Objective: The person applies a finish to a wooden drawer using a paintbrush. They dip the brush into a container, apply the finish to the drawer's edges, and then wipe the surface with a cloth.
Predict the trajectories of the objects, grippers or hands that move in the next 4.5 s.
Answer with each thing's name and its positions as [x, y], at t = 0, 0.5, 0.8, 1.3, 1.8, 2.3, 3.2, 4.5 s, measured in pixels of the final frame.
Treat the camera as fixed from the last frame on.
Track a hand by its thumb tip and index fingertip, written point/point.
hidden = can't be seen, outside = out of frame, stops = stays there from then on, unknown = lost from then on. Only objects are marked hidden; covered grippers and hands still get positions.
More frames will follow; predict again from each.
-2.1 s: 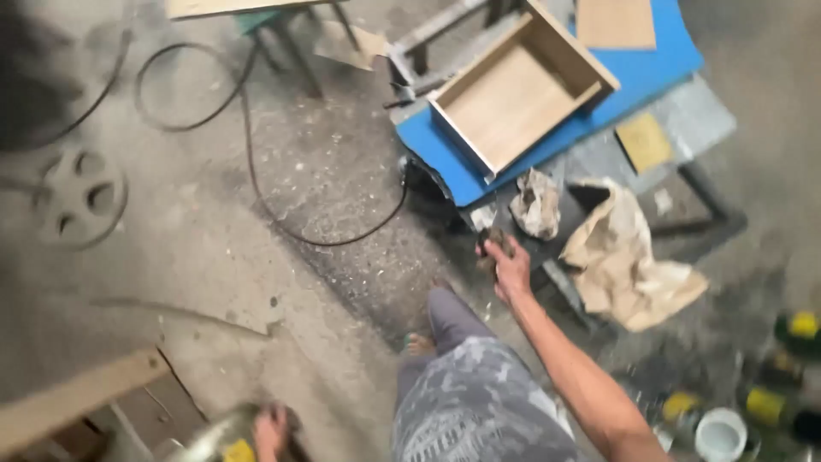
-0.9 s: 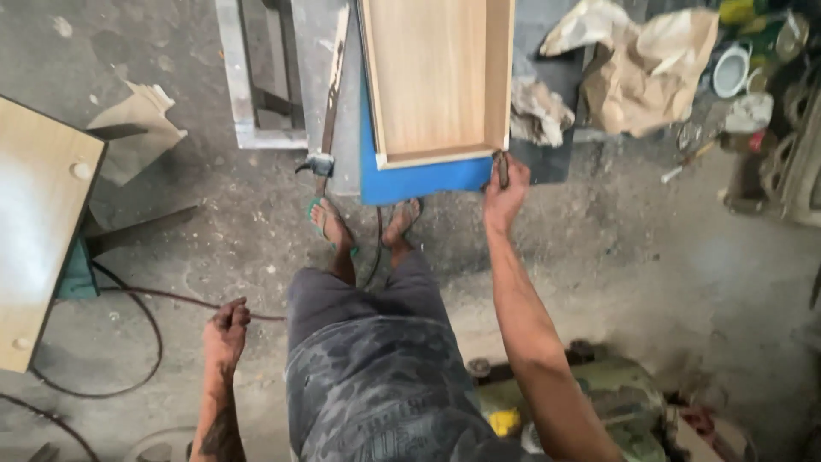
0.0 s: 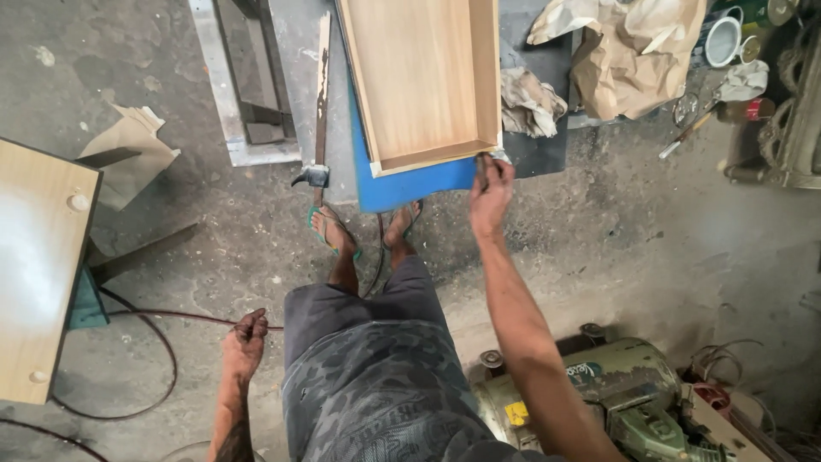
small dark stained rag: [484, 169] [454, 178] [489, 166] [417, 186] [419, 179] [429, 176] [485, 170] [439, 177]
right hand: [489, 164]/[488, 160] [449, 181]/[453, 165] [495, 163]/[498, 155] [415, 200]/[416, 176] [395, 198]/[391, 176] [421, 186]/[424, 170] [493, 165]/[492, 163] [434, 183]/[443, 167]

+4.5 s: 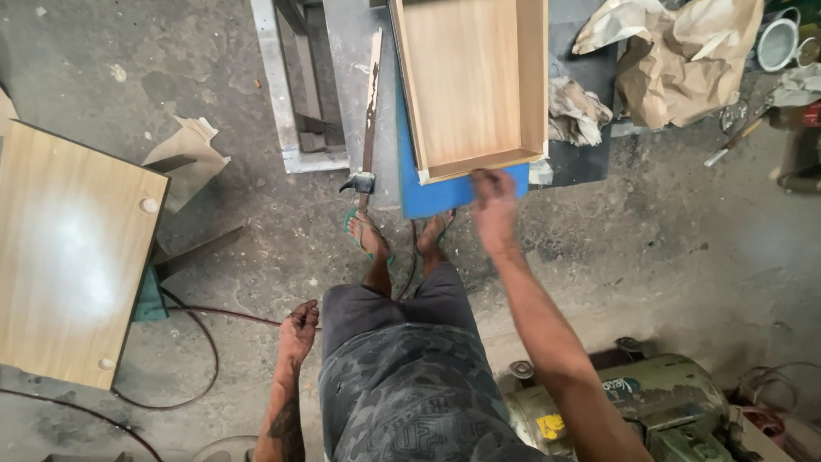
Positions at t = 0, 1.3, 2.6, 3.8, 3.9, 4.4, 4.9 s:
small dark stained rag: [481, 180] [543, 171] [542, 167] [469, 213] [468, 217] [496, 221] [492, 221]
left hand: [314, 308]/[317, 301] [311, 308]/[315, 302] [310, 306]/[314, 297] [412, 266]/[409, 255] [448, 249]/[446, 238] [487, 226]/[483, 222] [488, 215]/[487, 212]
right hand: [475, 185]/[485, 169] [556, 167]/[554, 168] [555, 159]/[552, 164] [465, 214]/[467, 205] [465, 216]/[465, 211] [499, 219]/[497, 218] [507, 205]/[496, 198]

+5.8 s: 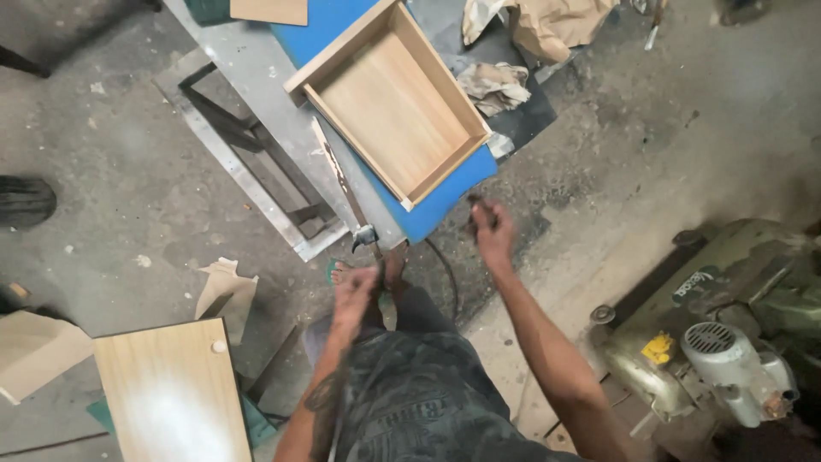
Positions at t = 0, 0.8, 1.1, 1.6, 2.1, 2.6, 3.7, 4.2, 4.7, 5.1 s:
small dark stained rag: [477, 212] [486, 151] [446, 187] [433, 210] [452, 185] [497, 146] [447, 224] [411, 275] [386, 279] [390, 254]
left hand: [374, 271]/[374, 273] [294, 352]/[297, 352] [284, 350]/[282, 347] [289, 344]/[288, 340] [292, 344]/[290, 341] [296, 342]/[294, 339] [278, 334]/[277, 330] [250, 313]/[260, 325] [239, 321]/[242, 337] [220, 273]/[222, 288]
right hand: [479, 202]/[481, 205] [484, 148]/[489, 137] [443, 184]/[447, 176] [428, 207]/[429, 200] [448, 180]/[448, 177] [495, 140]/[500, 134] [444, 216]/[446, 211] [407, 267]/[406, 262] [374, 269]/[382, 261] [381, 243]/[380, 232]

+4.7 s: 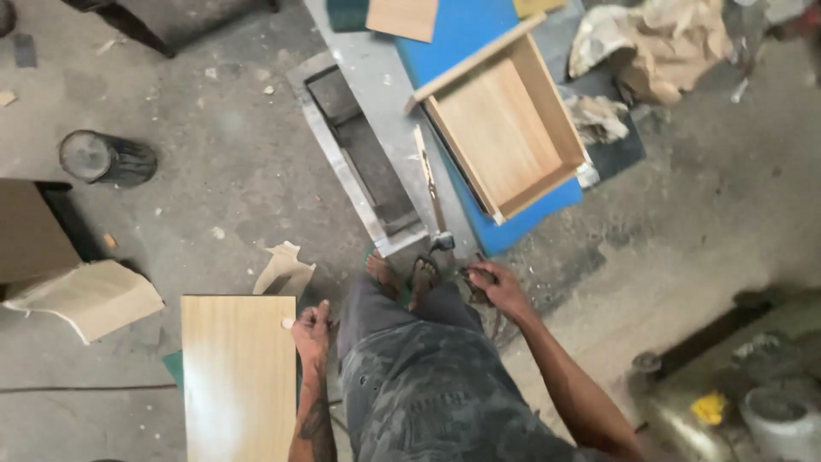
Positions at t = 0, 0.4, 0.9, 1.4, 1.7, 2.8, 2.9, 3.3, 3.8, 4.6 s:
small dark stained rag: [475, 282] [478, 259] [309, 160] [131, 67] [78, 39] outside outside outside outside outside
left hand: [322, 302]/[323, 317] [313, 255]/[311, 269] [161, 185]/[172, 208] [123, 214]/[136, 209] [60, 174]/[87, 183] outside outside outside outside outside
right hand: [467, 271]/[469, 265] [472, 248]/[470, 238] [300, 145]/[303, 140] [106, 36]/[119, 58] [2, 9]/[32, 26] outside outside outside outside outside

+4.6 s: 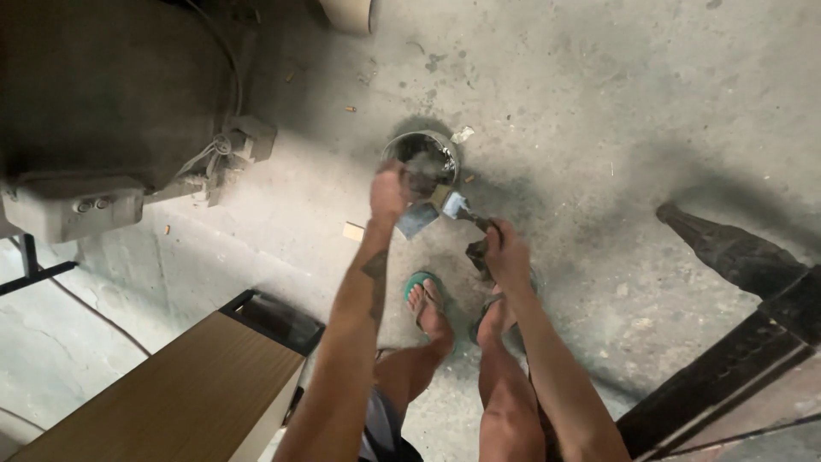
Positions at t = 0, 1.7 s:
small dark stained rag: [480, 257] [493, 172]
paintbrush with dark handle and silver ferrule: [458, 208] [512, 96]
left hand: [407, 175]/[407, 172] [381, 370]/[376, 335]
right hand: [492, 227]/[493, 224] [503, 155]/[505, 163]

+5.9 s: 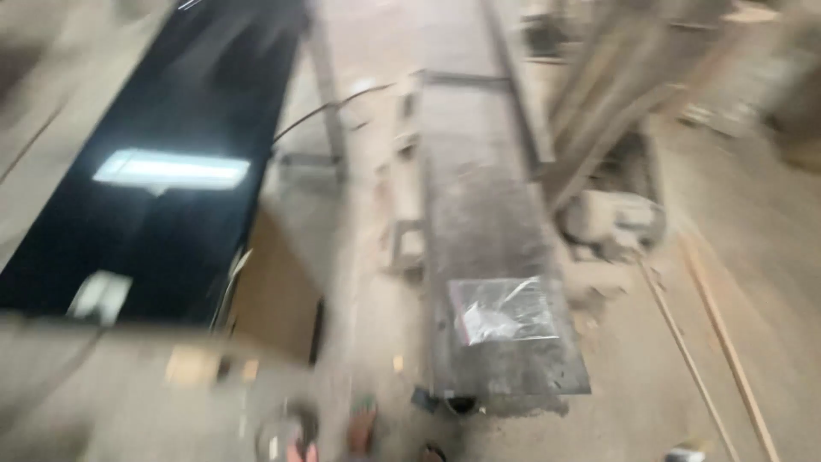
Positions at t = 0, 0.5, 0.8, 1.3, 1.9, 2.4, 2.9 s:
paintbrush with dark handle and silver ferrule: hidden hidden hidden [287, 442] outside outside outside

